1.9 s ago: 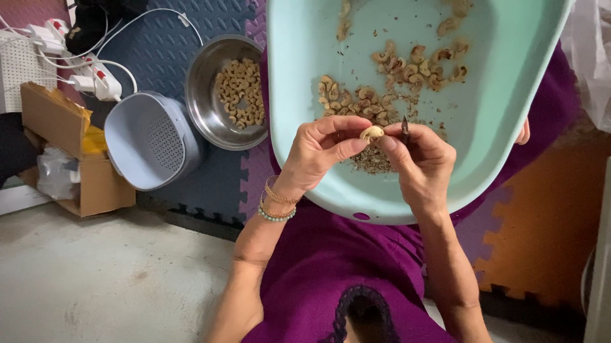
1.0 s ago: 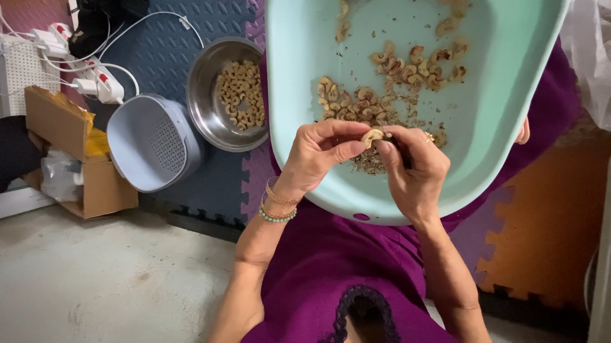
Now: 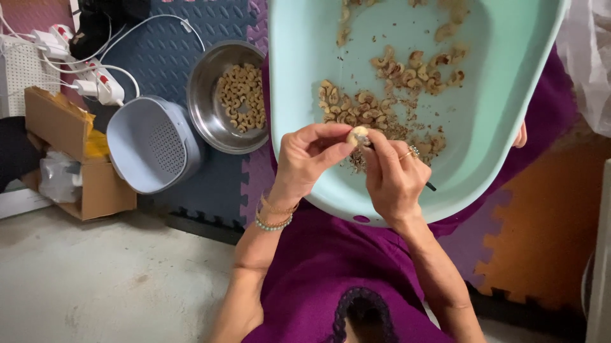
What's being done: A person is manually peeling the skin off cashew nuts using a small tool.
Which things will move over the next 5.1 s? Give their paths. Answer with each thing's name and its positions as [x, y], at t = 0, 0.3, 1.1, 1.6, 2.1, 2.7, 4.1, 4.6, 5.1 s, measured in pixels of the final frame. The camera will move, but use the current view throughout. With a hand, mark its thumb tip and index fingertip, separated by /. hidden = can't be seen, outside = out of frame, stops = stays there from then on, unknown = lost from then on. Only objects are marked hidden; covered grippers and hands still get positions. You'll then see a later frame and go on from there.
small black-handled peeling knife: [372, 147] [433, 132] [442, 122] [426, 111] [397, 126] [383, 135] [391, 140] [389, 138] [386, 131]
cashew nut: [358, 134] [248, 113] hidden hidden hidden hidden hidden hidden hidden
cashew nut: hidden hidden outside [397, 113] [380, 118] [373, 119] [366, 127] stops
left hand: [351, 148]/[349, 130] [251, 121]/[241, 111] outside [388, 118]/[401, 101] [368, 124]/[382, 101] [364, 126]/[377, 106] [360, 140]/[372, 119] [361, 140]/[371, 116] [358, 135]/[370, 114]
right hand: [369, 145]/[369, 130] [429, 131]/[429, 115] [428, 131]/[434, 113] [402, 117]/[409, 109] [398, 133]/[390, 108] [391, 139]/[379, 126] [395, 141]/[390, 131] [395, 137]/[389, 129] [391, 133]/[382, 125]

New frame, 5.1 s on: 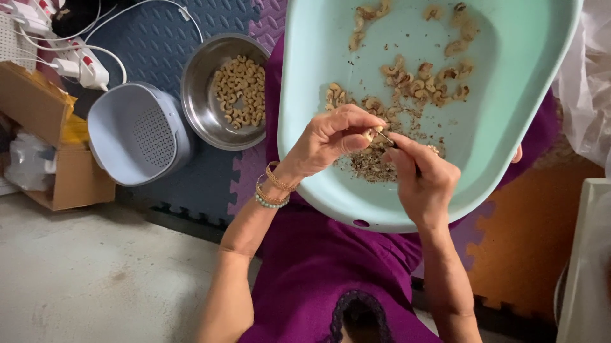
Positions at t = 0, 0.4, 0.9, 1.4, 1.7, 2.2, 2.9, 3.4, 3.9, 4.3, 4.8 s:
small black-handled peeling knife: [391, 142] [392, 139] [390, 137] [397, 137] [391, 145] [389, 145] [383, 142] [390, 142] [382, 152] [381, 150] [392, 139]
left hand: [367, 144]/[380, 124] [367, 141]/[380, 122] [368, 133]/[384, 117] [373, 135]/[387, 115] [375, 141]/[387, 119] [372, 141]/[385, 120] [369, 140]/[381, 121] [368, 145]/[378, 121] [370, 153]/[375, 128] [371, 153]/[374, 128] [370, 157]/[377, 137]

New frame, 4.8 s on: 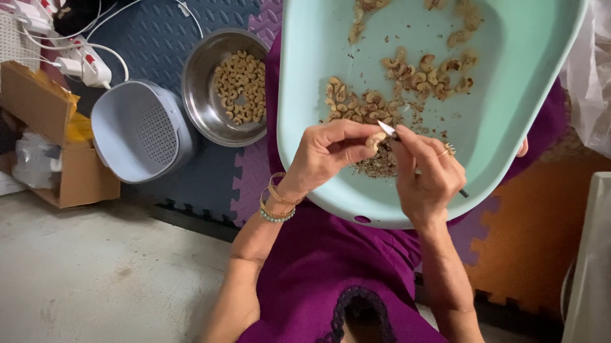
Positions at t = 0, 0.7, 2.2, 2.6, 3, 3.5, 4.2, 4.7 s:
small black-handled peeling knife: [394, 134] [384, 149] [382, 147] [384, 148] [379, 145] [390, 134] [377, 148] [389, 134]
cashew nut: [375, 140] [370, 131] [372, 136] [372, 132] [367, 132] [362, 139] [365, 131] [366, 137]
left hand: [372, 153]/[379, 133] [368, 147]/[370, 126] [367, 153]/[367, 131] [367, 149]/[366, 130] [365, 150]/[363, 132] [361, 155]/[360, 138] [360, 146]/[358, 134] [361, 151]/[361, 135]
right hand: [401, 138]/[400, 128] [391, 149]/[388, 142] [390, 148]/[387, 140] [392, 149]/[388, 141] [386, 148]/[385, 138] [396, 134]/[394, 125] [384, 147]/[379, 139] [396, 137]/[390, 130]

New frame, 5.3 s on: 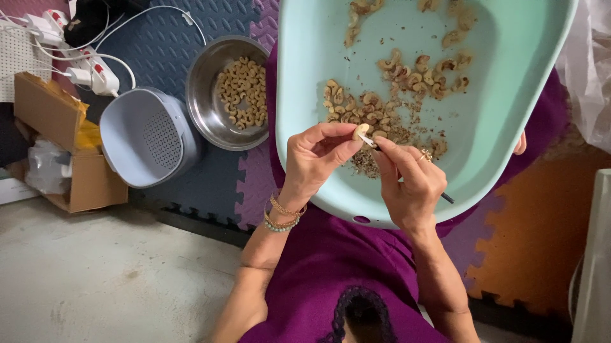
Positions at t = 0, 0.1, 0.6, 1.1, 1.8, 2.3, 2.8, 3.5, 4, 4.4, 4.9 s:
small black-handled peeling knife: [375, 146] [375, 146] [388, 134] [371, 145] [385, 132] [373, 143] [401, 145] [376, 152] [382, 147] [384, 145] [381, 142]
right hand: [381, 146]/[377, 139] [381, 146]/[378, 139] [393, 136]/[390, 128] [377, 147]/[374, 141] [389, 134]/[388, 126] [379, 144]/[375, 137] [393, 136]/[386, 132] [381, 153]/[375, 148] [388, 145]/[378, 143] [387, 146]/[378, 143] [385, 143]/[375, 139]

